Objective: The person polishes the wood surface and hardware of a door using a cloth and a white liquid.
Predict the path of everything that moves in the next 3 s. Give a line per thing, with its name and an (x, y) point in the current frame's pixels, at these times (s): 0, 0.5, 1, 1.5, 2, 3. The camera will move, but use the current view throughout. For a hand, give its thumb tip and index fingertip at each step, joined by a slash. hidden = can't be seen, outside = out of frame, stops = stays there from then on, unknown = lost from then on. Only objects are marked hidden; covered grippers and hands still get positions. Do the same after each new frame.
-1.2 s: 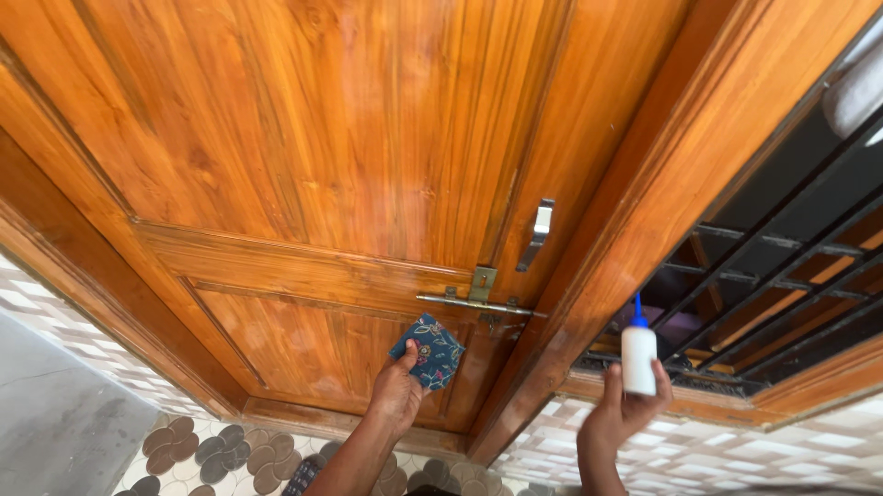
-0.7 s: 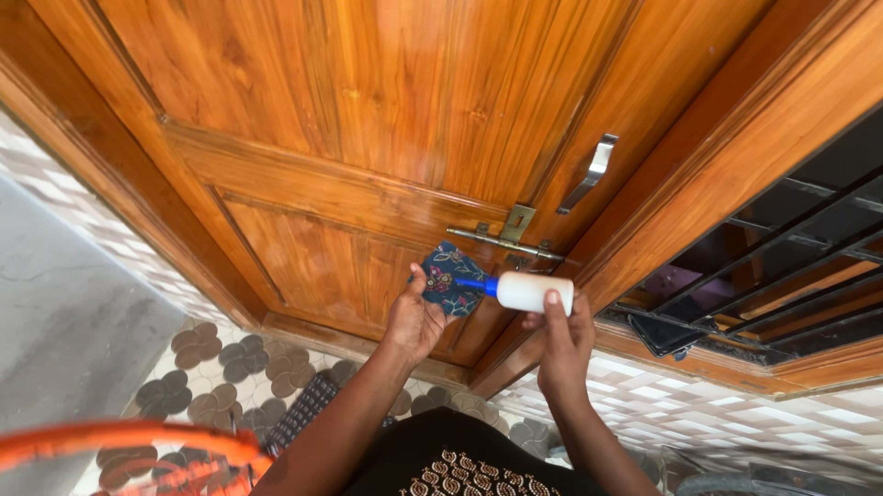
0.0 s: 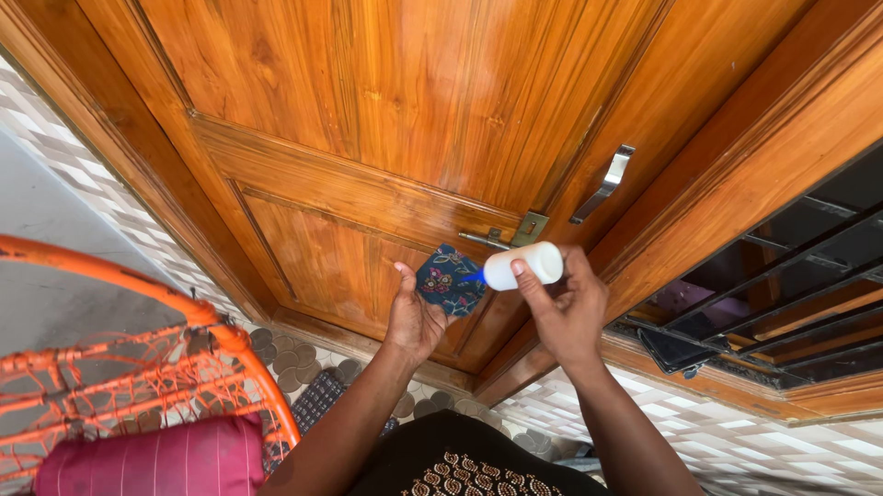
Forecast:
dark blue floral cloth: (450, 281) (459, 279) (465, 282) (552, 330) (574, 367) (582, 345)
white squeeze bottle with blue nozzle: (519, 267) (523, 269) (542, 285) (667, 399) (773, 439) hidden
left hand: (396, 263)/(449, 262) (402, 261)/(462, 259) (405, 266)/(466, 264) (498, 289)/(549, 309) (535, 320)/(575, 349) (537, 308)/(580, 327)
right hand: (518, 266)/(535, 255) (515, 269)/(535, 259) (549, 282)/(561, 281) (633, 399)/(665, 384) (745, 426)/(794, 445) (619, 400)/(633, 381)

